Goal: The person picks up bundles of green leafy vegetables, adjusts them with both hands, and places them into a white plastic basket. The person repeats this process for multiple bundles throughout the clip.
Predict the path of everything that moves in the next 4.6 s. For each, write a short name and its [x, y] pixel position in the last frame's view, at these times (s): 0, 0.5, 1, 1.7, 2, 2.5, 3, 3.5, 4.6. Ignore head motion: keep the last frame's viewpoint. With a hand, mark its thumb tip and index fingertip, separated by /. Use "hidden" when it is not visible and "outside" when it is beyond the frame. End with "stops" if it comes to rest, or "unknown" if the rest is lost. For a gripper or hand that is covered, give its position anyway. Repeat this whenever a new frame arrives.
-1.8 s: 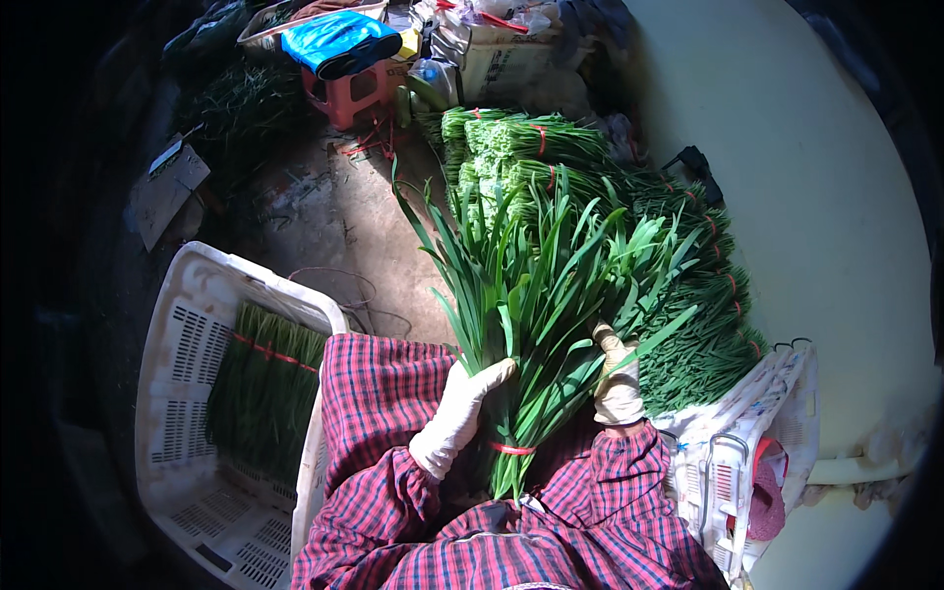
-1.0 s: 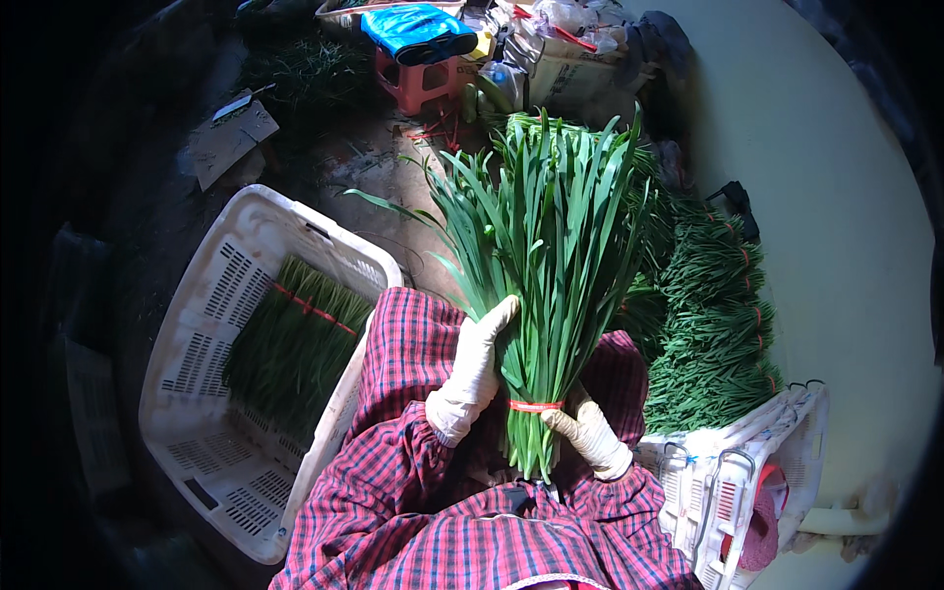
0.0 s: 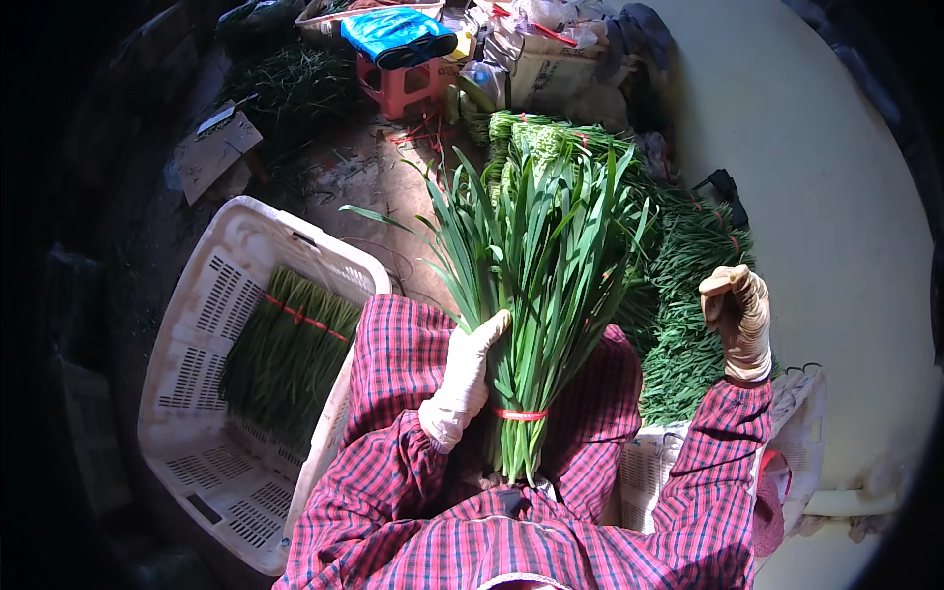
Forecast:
bundle of green chives with red tie: [531, 302] [568, 254] [227, 302] [336, 424] [352, 426] [342, 422] [336, 419] [307, 423] [360, 431]
left hand: [502, 317]/[506, 305] [387, 270]/[401, 222] [208, 325]/[234, 290] [332, 467]/[312, 441] [338, 466]/[322, 445] [336, 467]/[307, 441] [337, 465]/[305, 437] [303, 460]/[282, 436] [343, 488]/[331, 455]
right hand: [724, 283]/[690, 291] [595, 361]/[548, 349] [341, 406]/[325, 347] [463, 291]/[463, 287] [467, 297]/[471, 292] [517, 315]/[512, 309] [388, 282]/[379, 269] [405, 294]/[396, 283] [421, 420]/[408, 390]

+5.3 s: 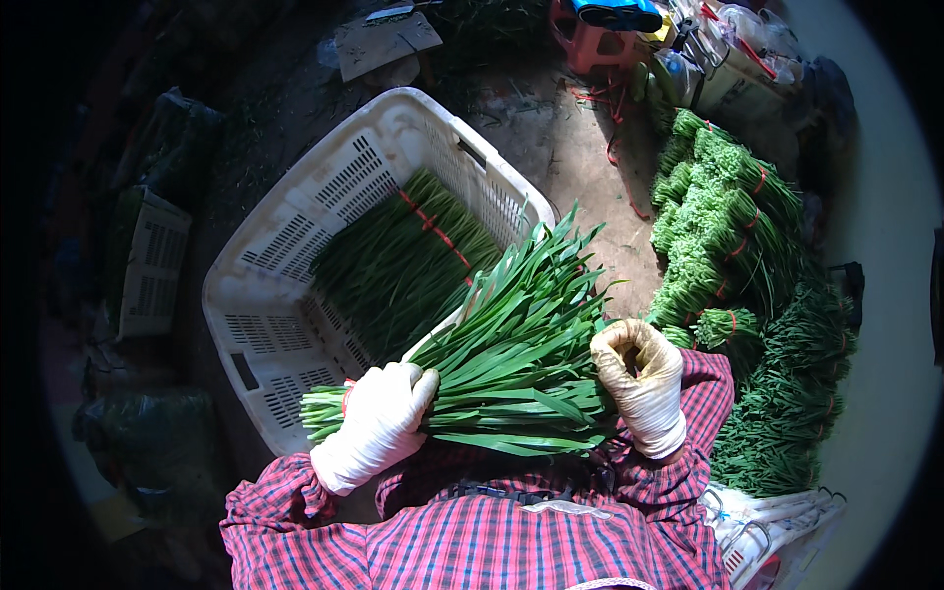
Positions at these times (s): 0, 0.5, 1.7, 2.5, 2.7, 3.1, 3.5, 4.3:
bundle of green chives with red tie: [479, 369] [486, 368] [489, 370] [417, 335] [424, 343] [424, 342] [412, 356] hidden
left hand: [418, 424]/[433, 379] [423, 418]/[433, 385] [420, 419]/[434, 381] [394, 368]/[385, 340] [399, 377]/[390, 353] [399, 378]/[385, 347] [379, 400]/[365, 362] [343, 351]/[332, 328]
right hand: [595, 347]/[600, 342] [592, 344]/[597, 328] [594, 358]/[600, 339] [657, 309]/[658, 304] [647, 304]/[648, 301] [647, 319]/[646, 318] [697, 335]/[696, 332] [692, 370]/[684, 377]

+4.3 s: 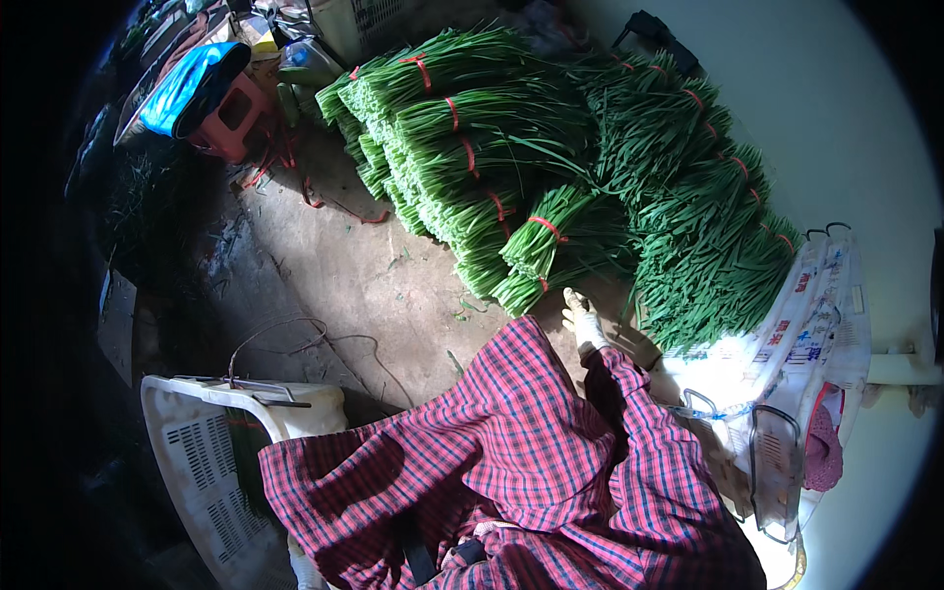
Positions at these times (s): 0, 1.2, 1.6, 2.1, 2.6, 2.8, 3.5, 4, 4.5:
bundle of green chives with red tie: [561, 229] [453, 320] [458, 321] [460, 317] [491, 314] [489, 318] [539, 300] [489, 315] [494, 324]
left hand: [327, 542]/[307, 532] [366, 424]/[400, 401] [381, 434]/[391, 401] [382, 434]/[384, 398] [398, 429]/[410, 399] [402, 432]/[412, 401] [413, 431]/[434, 418] [401, 429]/[412, 410] [390, 420]/[410, 404]
right hand: [566, 288]/[570, 292] [511, 508]/[488, 413] [428, 489]/[410, 470] [422, 434]/[432, 420] [464, 389]/[503, 316] [453, 408]/[481, 343] [552, 404]/[506, 385] [444, 430]/[456, 376] [469, 433]/[474, 396]

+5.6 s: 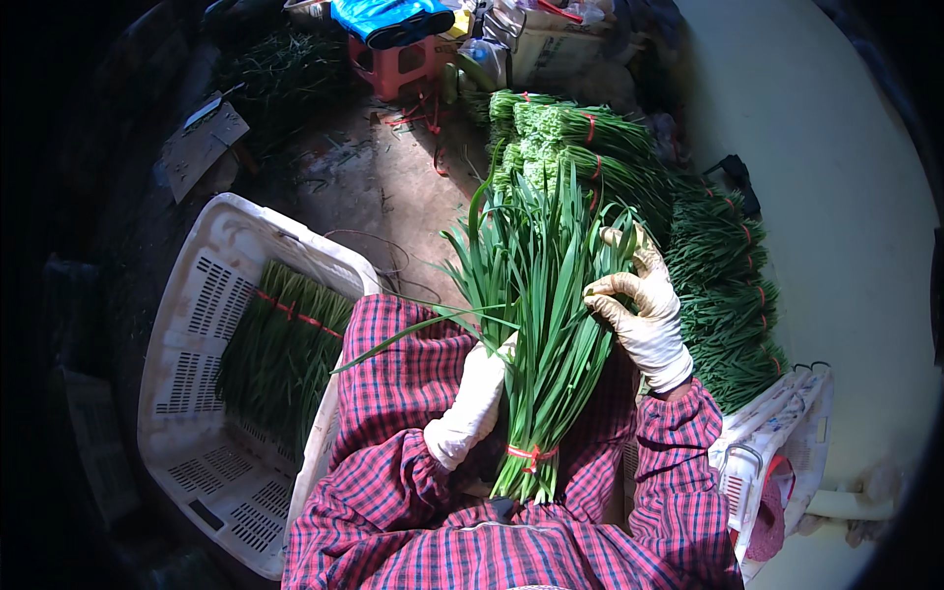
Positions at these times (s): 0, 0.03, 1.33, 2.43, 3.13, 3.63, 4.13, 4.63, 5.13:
bundle of green chives with red tie: [546, 332] [545, 332] [538, 334] [548, 335] [538, 323] [547, 331] [493, 307] [144, 320] [257, 365]
left hand: [515, 338]/[526, 336] [516, 339]/[527, 336] [520, 339]/[530, 333] [518, 340]/[526, 336] [519, 341]/[522, 329] [501, 337]/[503, 313] [506, 419]/[511, 378] [135, 338]/[186, 296] [271, 423]/[240, 396]
right hand: [589, 302]/[595, 291] [592, 300]/[599, 290] [581, 293]/[576, 267] [656, 276]/[653, 250] [573, 340]/[579, 339] [580, 341]/[584, 332] [552, 290]/[532, 278] [542, 293]/[521, 272] [524, 305]/[512, 295]

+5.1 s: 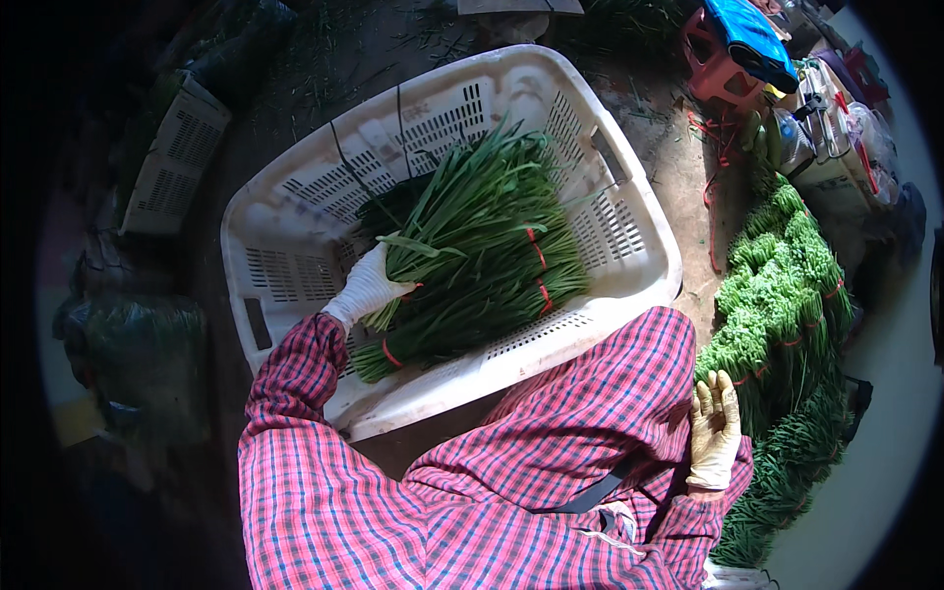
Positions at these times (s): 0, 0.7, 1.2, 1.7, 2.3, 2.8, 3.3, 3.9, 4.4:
bundle of green chives with red tie: [450, 229] [441, 287] stops
bundle of green chives with red tie: hidden hidden hidden hidden [719, 422] [719, 422] [695, 416] [724, 421] [770, 396]
left hand: [411, 287]/[397, 236] [382, 340]/[379, 306] [418, 297]/[428, 276] [467, 273]/[463, 265] [451, 264]/[450, 260] [440, 256]/[438, 251] [416, 263]/[416, 258] [440, 260]/[434, 255] [624, 385]/[633, 375]
right hand: [733, 395]/[723, 374] [737, 391]/[725, 374] [748, 408]/[741, 387] [743, 422]/[735, 404] [735, 442]/[722, 426] [776, 480]/[770, 459] [696, 392]/[682, 395] [740, 418]/[723, 403] [744, 498]/[710, 461]

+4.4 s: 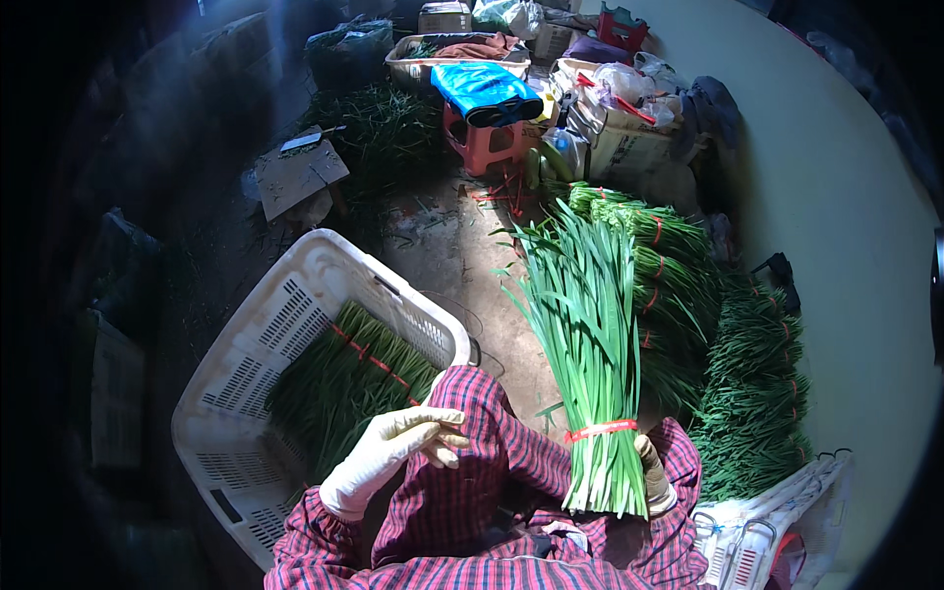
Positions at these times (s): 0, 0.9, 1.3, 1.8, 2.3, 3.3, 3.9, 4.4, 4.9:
bundle of green chives with red tie: [593, 361] [584, 390] [610, 402] [594, 391] [597, 403] [611, 398] [551, 357] [567, 370] [281, 281]
left hand: [429, 428]/[451, 420] [557, 415]/[566, 407] [566, 409]/[583, 406] [582, 415]/[578, 398] [574, 424]/[577, 409] [597, 459]/[605, 455] [565, 424]/[567, 395] [581, 441]/[585, 424] [300, 316]/[312, 303]
right hand: [641, 448]/[590, 443] [603, 408]/[602, 409] [661, 398]/[634, 393] [603, 397]/[612, 385] [638, 414]/[639, 406] [672, 347]/[649, 345] [604, 359]/[599, 330] [581, 335]/[592, 329] [669, 325]/[663, 321]

